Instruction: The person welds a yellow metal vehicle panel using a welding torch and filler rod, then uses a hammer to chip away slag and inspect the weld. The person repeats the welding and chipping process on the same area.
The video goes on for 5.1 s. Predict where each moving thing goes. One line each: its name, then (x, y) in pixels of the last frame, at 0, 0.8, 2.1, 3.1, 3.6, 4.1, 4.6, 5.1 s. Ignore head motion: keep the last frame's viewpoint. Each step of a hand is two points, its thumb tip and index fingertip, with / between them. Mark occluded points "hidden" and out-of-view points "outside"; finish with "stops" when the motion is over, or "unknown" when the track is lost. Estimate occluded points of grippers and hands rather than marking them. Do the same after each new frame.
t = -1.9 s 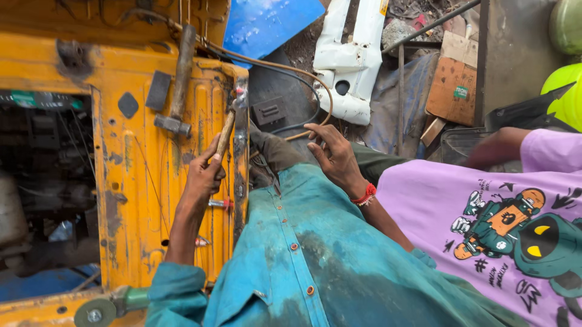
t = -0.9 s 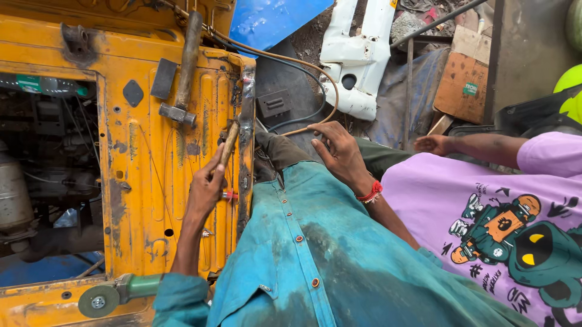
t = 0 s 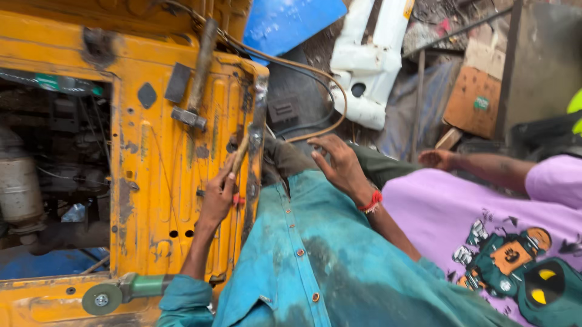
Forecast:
small chipping hammer with light wooden handle: (238, 162) (216, 146) (224, 148) (238, 151) (236, 155) (220, 159) (231, 160) (240, 159)
left hand: (230, 171)/(231, 151) (221, 158)/(212, 144) (228, 159)/(219, 145) (234, 164)/(233, 146) (231, 169)/(231, 151) (224, 172)/(218, 153) (232, 172)/(228, 153) (236, 168)/(237, 149)
right hand: (312, 149)/(309, 137) (310, 153)/(308, 141) (307, 157)/(303, 146) stops

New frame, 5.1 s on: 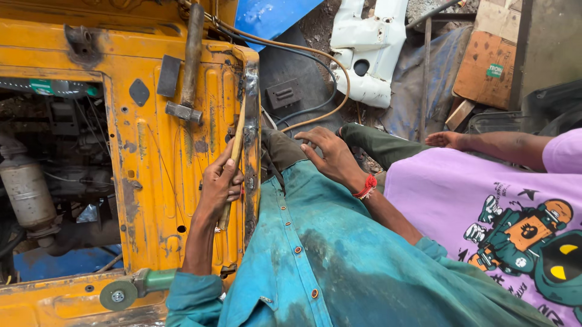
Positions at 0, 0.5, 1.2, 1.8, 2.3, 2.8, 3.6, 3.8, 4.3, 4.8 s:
small chipping hammer with light wooden handle: (236, 153) (234, 152) (232, 149) (234, 169) (233, 171) (237, 166) (216, 171) (232, 174) (230, 176) (243, 186)
left hand: (232, 162)/(233, 143) (231, 162)/(231, 143) (231, 166)/(229, 144) (234, 182)/(232, 166) (231, 185)/(228, 170) (238, 188)/(236, 168) (215, 181)/(219, 169) (224, 188)/(232, 176) (227, 186)/(237, 174) (236, 192)/(247, 184)

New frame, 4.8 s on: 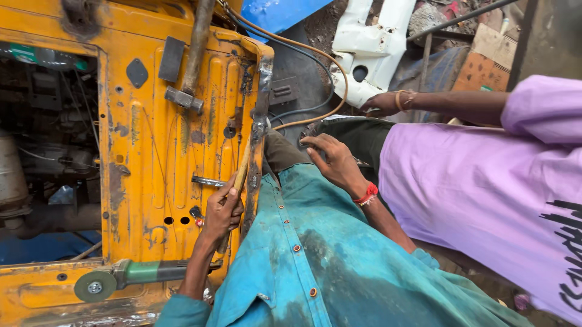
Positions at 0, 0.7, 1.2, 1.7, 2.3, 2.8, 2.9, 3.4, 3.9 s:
small chipping hammer with light wooden handle: (239, 180) (237, 150) (217, 151) (249, 153) (223, 169) (232, 164) (232, 170) (236, 173) (227, 169)
left hand: (232, 186)/(242, 178) (241, 175)/(239, 165) (222, 169)/(223, 151) (248, 176)/(243, 154) (217, 180)/(232, 174) (218, 169)/(227, 190) (222, 169)/(230, 190) (223, 175)/(232, 196) (217, 171)/(229, 191)
right hand: (309, 151)/(303, 142) (307, 154)/(302, 145) (307, 158)/(302, 150) (307, 161)/(303, 152) (311, 155)/(306, 145) (309, 160)/(305, 150) (308, 160)/(304, 151) (308, 159)/(303, 150) (309, 92)/(290, 90)

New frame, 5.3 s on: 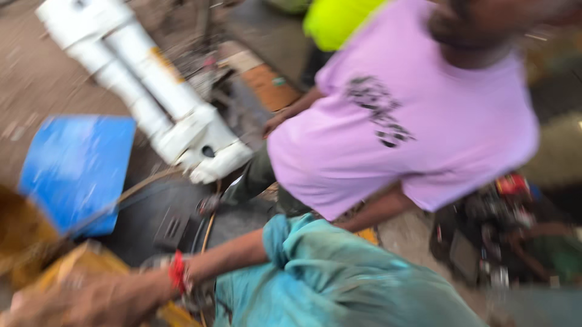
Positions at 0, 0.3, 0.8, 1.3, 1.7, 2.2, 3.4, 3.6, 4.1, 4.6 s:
small chipping hammer with light wooden handle: hidden hidden (174, 301) (164, 317) (157, 321) (180, 324) stops
left hand: (199, 269)/(201, 276) (200, 261)/(197, 267) (185, 315)/(175, 313) outside outside outside outside outside outside outside
right hand: outside/(29, 314) (97, 287)/(66, 261) (149, 252)/(124, 216) (173, 217)/(159, 189) (191, 228)/(180, 215) (120, 173)/(121, 185) (51, 205)/(84, 203) (69, 200)/(99, 199) (137, 199)/(159, 196) (185, 284)/(196, 268)

